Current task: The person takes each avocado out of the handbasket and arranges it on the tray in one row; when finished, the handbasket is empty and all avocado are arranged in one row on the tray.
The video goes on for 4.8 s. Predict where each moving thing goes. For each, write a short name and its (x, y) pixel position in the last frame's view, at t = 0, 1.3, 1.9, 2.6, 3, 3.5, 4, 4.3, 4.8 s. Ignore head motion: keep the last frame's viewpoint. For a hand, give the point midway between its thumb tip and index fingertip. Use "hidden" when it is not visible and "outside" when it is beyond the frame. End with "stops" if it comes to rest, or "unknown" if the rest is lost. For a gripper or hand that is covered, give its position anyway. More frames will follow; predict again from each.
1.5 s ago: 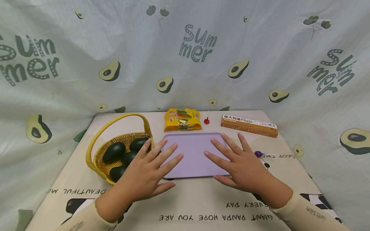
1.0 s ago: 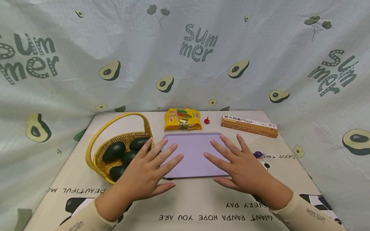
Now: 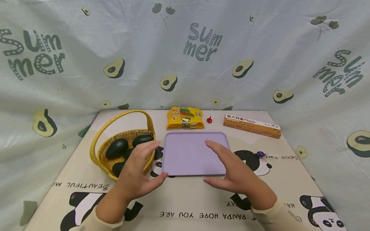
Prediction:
left hand: (160, 159) (99, 149) (87, 150) (89, 154) (91, 155) (93, 156) stops
right hand: (203, 161) (173, 150) (161, 147) (144, 143) (139, 141) (132, 142) (129, 147) (126, 152) (126, 157)

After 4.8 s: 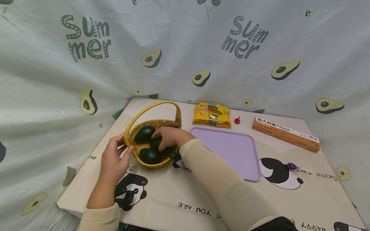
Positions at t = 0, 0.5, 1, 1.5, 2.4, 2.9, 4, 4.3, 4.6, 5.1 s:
dark green avocado: (158, 144) (159, 143) (160, 142) (161, 140) (178, 140) (188, 139) (194, 144) (193, 144) (193, 145) (190, 142)
right hand: (153, 145) (155, 146) (154, 144) (154, 142) (170, 142) (181, 141) (188, 145) (187, 145) (186, 145) (188, 142)

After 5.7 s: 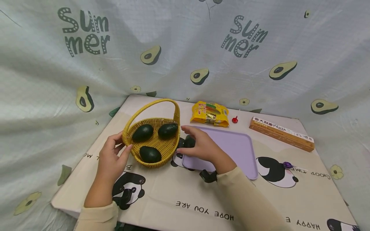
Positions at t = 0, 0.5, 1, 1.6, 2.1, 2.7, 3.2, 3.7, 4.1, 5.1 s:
dark green avocado: (150, 154) (150, 154) (150, 154) (150, 154) (150, 154) (150, 154) (150, 155) (150, 155) (155, 149) (168, 135)
right hand: (176, 139) (165, 137) (157, 136) (151, 141) (145, 147) (142, 152) (141, 154) (142, 153) (143, 145) (161, 138)

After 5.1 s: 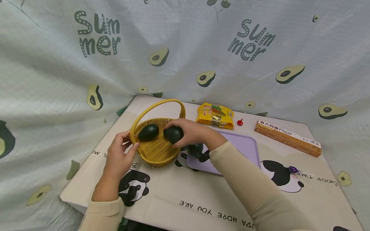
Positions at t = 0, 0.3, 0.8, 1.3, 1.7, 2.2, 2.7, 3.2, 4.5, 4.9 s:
dark green avocado: (173, 135) (183, 135) (198, 132) (208, 134) (211, 138) (212, 143) (211, 147) (210, 147) (207, 147) (207, 147)
right hand: (167, 138) (174, 137) (188, 133) (200, 135) (203, 139) (206, 143) (205, 146) (204, 147) (204, 138) (198, 135)

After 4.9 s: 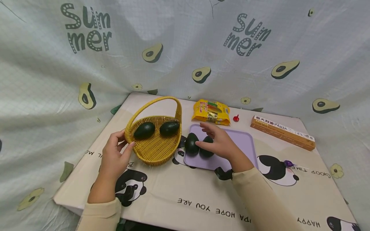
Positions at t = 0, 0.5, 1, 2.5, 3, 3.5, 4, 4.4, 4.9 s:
dark green avocado: (169, 128) (169, 128) (169, 128) (164, 132) (162, 133) (161, 134) stops
right hand: (195, 133) (186, 130) (177, 127) (160, 120) (155, 124) (154, 128) (152, 131) stops

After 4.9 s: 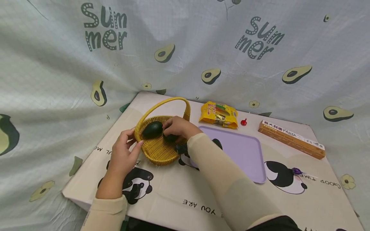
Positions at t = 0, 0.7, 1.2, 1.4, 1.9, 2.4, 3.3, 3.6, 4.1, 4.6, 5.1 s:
dark green avocado: (171, 136) (177, 127) (188, 127) (194, 126) (207, 129) (219, 133) (231, 146) (231, 148) (230, 152) stops
right hand: (161, 131) (168, 126) (179, 127) (184, 128) (197, 128) (211, 133) (226, 142) (226, 144) (226, 148) (227, 148) (229, 145)

